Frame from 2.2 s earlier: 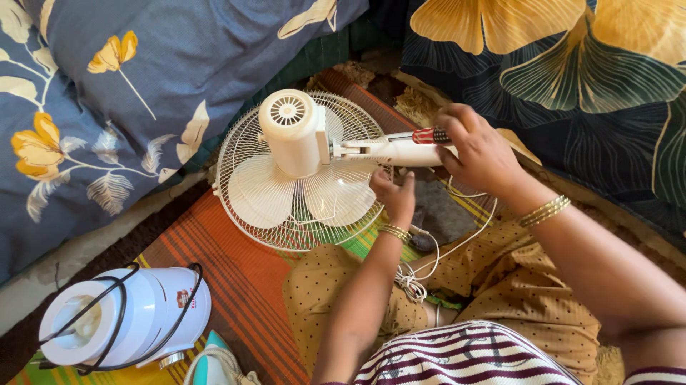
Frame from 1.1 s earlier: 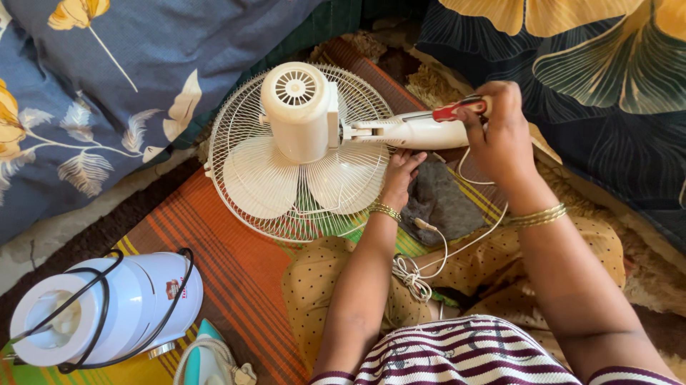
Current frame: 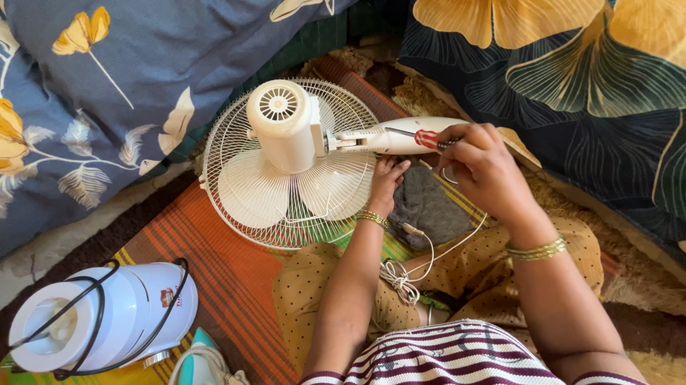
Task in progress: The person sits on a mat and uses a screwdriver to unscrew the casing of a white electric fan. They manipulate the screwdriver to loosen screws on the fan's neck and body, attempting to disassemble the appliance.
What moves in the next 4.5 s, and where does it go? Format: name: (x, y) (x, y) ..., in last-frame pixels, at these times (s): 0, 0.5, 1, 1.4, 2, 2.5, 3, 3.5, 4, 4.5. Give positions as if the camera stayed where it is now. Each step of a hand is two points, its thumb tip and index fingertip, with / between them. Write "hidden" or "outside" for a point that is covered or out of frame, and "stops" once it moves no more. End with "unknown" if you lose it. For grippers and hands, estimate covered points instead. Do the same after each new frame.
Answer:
white electric fan: (314, 148) (314, 148) (326, 145) (325, 148) (323, 157) (316, 160) (312, 161) (311, 161) (317, 162) (321, 164)
screwdriver with stars-and-stripes handle: (426, 138) (445, 135) (491, 146) (479, 159) (449, 176) (406, 170) (406, 185) (409, 173) hidden hidden
left hand: (408, 163)/(395, 148) (410, 165)/(400, 157) (385, 168)/(380, 115) (365, 174)/(370, 152) (363, 185)/(371, 166) (366, 184)/(370, 167) (368, 185)/(371, 166) (368, 186)/(370, 165) (365, 183)/(369, 164) (359, 182)/(367, 157)
right hand: (457, 169)/(448, 165) (478, 165)/(471, 155) (534, 154)/(545, 147) (501, 175)/(517, 166) (465, 187)/(474, 177) (416, 180)/(410, 171) (441, 211)/(408, 209) (411, 193)/(430, 168) (423, 186)/(410, 163) (431, 197)/(409, 182)

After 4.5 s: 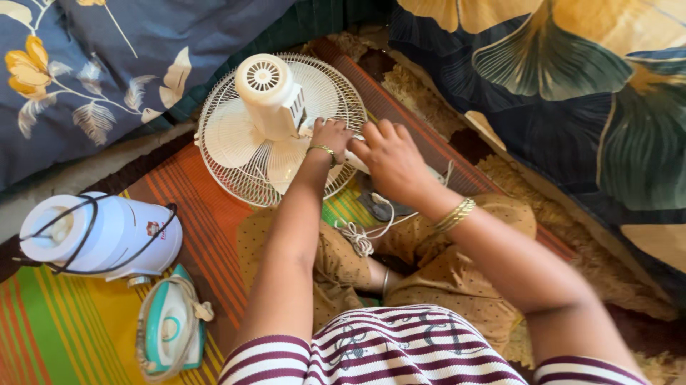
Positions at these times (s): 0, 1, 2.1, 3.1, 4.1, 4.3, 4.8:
white electric fan: (297, 132) (304, 131) (291, 109) (288, 115) stops
screwdriver with stars-and-stripes handle: hidden hidden (365, 144) (360, 134) (361, 131) (348, 132) (365, 134)
left hand: (339, 159)/(350, 137) (342, 166)/(349, 151) (346, 146)/(351, 143) (346, 160)/(350, 149) stops
right hand: (374, 162)/(355, 145) (363, 177)/(354, 163) (366, 169)/(386, 152) (371, 169)/(369, 160) (364, 170)/(357, 159) (344, 154)/(348, 130) (369, 143)/(392, 130)

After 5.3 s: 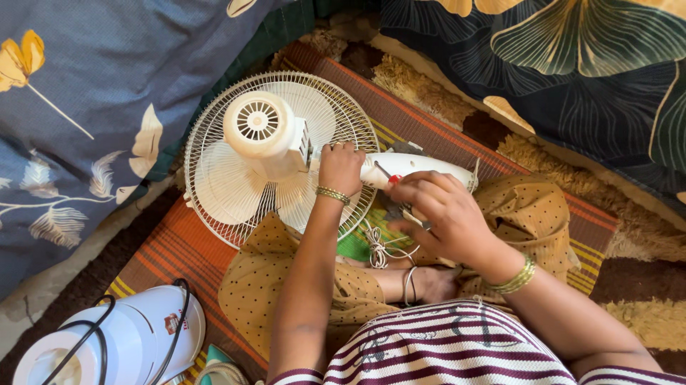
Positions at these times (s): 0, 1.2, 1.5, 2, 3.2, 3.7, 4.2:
screwdriver with stars-and-stripes handle: (396, 182) (408, 183) (420, 182) (417, 176) (415, 184) (395, 185) (398, 176)
right hand: (395, 222)/(393, 193) (426, 217)/(427, 198) (447, 216)/(444, 206) (442, 209)/(436, 199) (423, 204)/(438, 177) (394, 205)/(414, 187) (411, 193)/(419, 175)

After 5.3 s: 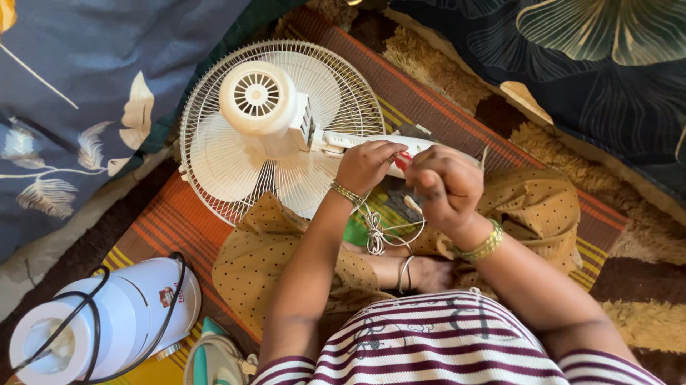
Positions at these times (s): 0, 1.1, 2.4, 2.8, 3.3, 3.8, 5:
screwdriver with stars-and-stripes handle: (403, 160) (409, 159) hidden (390, 166) (387, 172) (387, 171) (409, 161)
left hand: (390, 159)/(404, 148) (385, 159)/(407, 143) (390, 155)/(410, 140) (390, 157)/(410, 143) (391, 154)/(410, 142) (391, 153)/(407, 141) (385, 172)/(375, 124)
right hand: (413, 179)/(412, 177) (422, 204)/(426, 199) (403, 192)/(409, 188) (377, 210)/(391, 208) (394, 196)/(407, 199) (387, 195)/(404, 199) (452, 188)/(450, 201)

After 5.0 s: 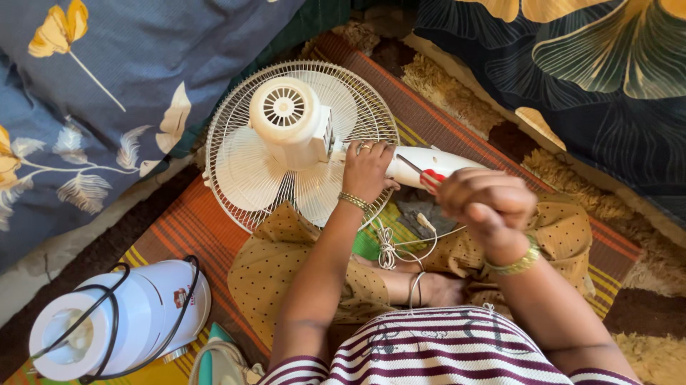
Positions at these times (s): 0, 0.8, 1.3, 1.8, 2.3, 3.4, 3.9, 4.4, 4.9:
screwdriver with stars-and-stripes handle: (432, 181) (419, 216) (420, 211) (474, 233) (485, 232) (476, 197) (448, 186) (439, 185) (438, 188)
left hand: (399, 191)/(392, 145) (388, 181)/(397, 149) (388, 185)/(397, 150) (384, 185)/(396, 153) (402, 227)/(406, 213) (396, 213)/(397, 211) (386, 172)/(396, 179) (381, 166)/(373, 167) (376, 162)/(368, 160)
right hand: (473, 208)/(469, 220) (461, 278)/(458, 270) (449, 269)/(453, 265) (552, 290)/(537, 287) (537, 253)/(526, 260) (495, 210)/(516, 200) (463, 197)/(479, 182) (450, 196)/(467, 182) (444, 207)/(460, 190)

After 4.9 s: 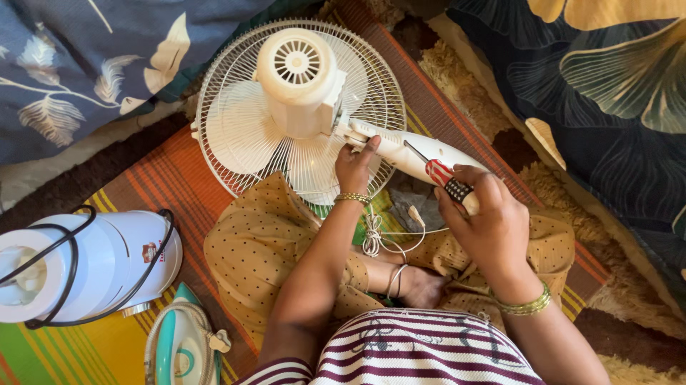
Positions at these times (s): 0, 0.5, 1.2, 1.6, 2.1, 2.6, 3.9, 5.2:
screwdriver with stars-and-stripes handle: (437, 172) (451, 183) (445, 173) (440, 170) (443, 156) (450, 164) (444, 165) (455, 162)
right hand: (440, 193)/(460, 178) (454, 205)/(476, 191) (451, 193)/(471, 179) (442, 188)/(462, 176) (443, 171)/(469, 163) (448, 192)/(474, 164) (446, 200)/(484, 180) (474, 199)/(456, 187)

